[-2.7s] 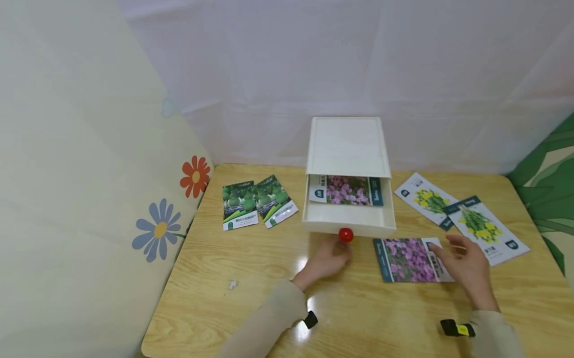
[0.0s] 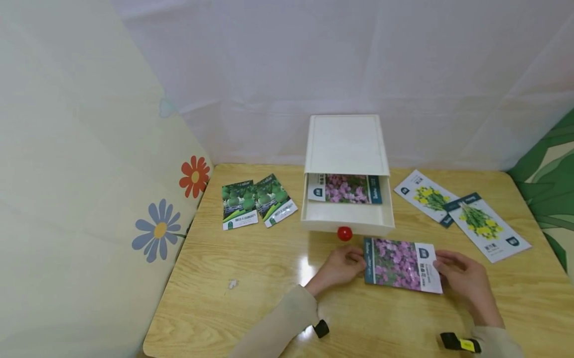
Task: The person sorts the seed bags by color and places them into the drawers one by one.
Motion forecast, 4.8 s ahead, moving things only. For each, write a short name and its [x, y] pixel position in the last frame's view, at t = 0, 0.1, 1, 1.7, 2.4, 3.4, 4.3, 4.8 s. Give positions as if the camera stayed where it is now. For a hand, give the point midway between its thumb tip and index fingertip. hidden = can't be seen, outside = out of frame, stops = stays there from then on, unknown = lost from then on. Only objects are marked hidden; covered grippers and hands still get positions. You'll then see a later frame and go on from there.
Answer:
purple flower seed packet: [402, 265] [400, 264] [380, 264] [364, 270] [353, 272] stops
left hand: [370, 262] [369, 263] [354, 259] [335, 265] [322, 269] [317, 274] [314, 280] [312, 279]
right hand: [444, 258] [442, 258] [419, 261] [403, 273] [393, 287] [390, 292] [399, 298] [400, 295]

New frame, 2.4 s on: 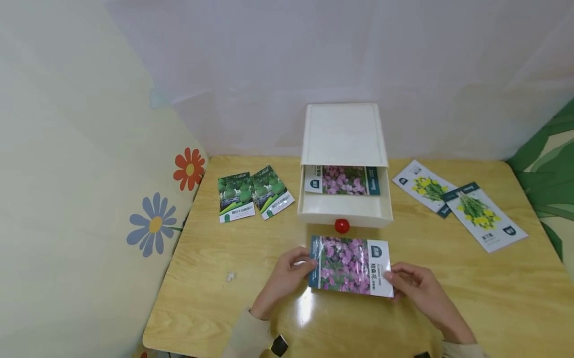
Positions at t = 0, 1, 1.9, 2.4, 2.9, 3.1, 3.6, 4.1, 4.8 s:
purple flower seed packet: [351, 266] [347, 265] [349, 270] [348, 267] [351, 255] [352, 252] [351, 242] [350, 232] [348, 215]
left hand: [320, 263] [315, 267] [311, 274] [310, 273] [308, 266] [309, 267] [310, 260] [308, 247] [306, 233]
right hand: [390, 280] [387, 285] [396, 291] [397, 288] [401, 278] [402, 273] [401, 262] [399, 258] [399, 238]

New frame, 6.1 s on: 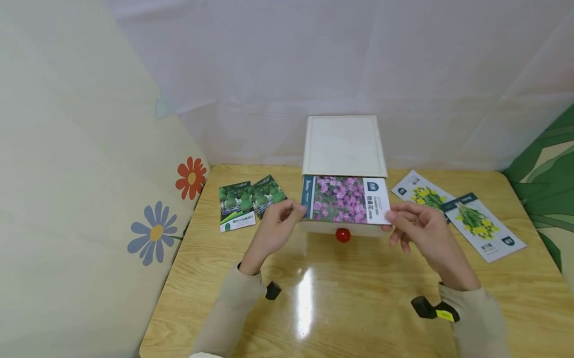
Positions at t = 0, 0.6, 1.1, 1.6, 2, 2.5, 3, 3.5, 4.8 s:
purple flower seed packet: [345, 199] [345, 194] [345, 192] [344, 190] [345, 189] [345, 187] [342, 196] stops
left hand: [307, 214] [307, 211] [309, 206] [308, 203] [307, 202] [305, 198] [306, 200] [305, 198] [311, 164]
right hand: [392, 213] [392, 208] [390, 206] [389, 202] [388, 201] [388, 197] [391, 200] [395, 201] [353, 243]

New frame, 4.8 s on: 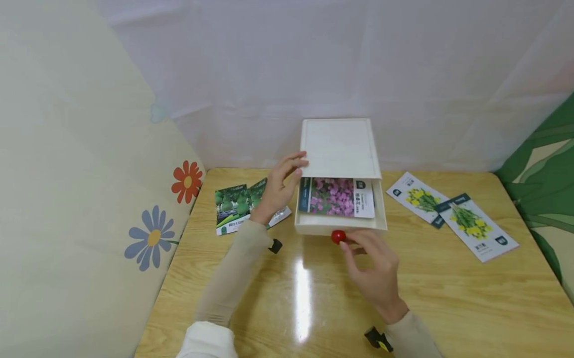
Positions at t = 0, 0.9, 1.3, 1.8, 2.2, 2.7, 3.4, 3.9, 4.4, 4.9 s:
white top drawer with red knob: [341, 221] [341, 222] [341, 219] [341, 221] [341, 221] [341, 219] [341, 216] [341, 214] [340, 210] [340, 207]
right hand: [348, 244] [340, 240] [340, 237] [340, 236] [340, 236] [340, 233] [340, 229] [339, 225] [338, 221] [338, 216]

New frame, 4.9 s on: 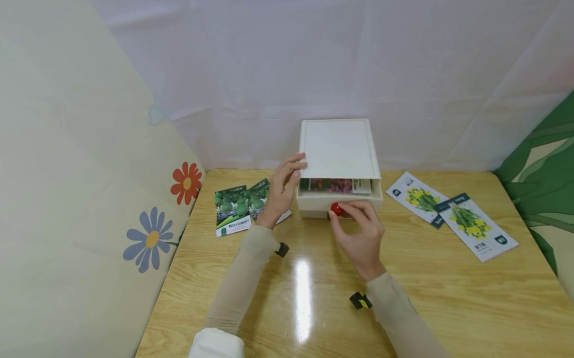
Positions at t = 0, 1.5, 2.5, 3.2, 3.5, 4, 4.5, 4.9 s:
white top drawer with red knob: [340, 199] [339, 192] [339, 189] stops
right hand: [338, 210] [338, 200] [337, 195] [338, 193] stops

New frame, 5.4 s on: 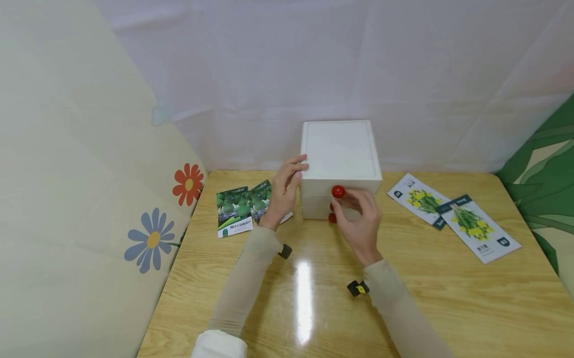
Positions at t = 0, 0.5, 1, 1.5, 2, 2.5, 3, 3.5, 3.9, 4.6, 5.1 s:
right hand: [342, 198] [339, 205] [337, 207] [336, 208] [336, 210] [336, 213] [336, 215] [336, 217] [337, 218] [337, 221] [337, 224]

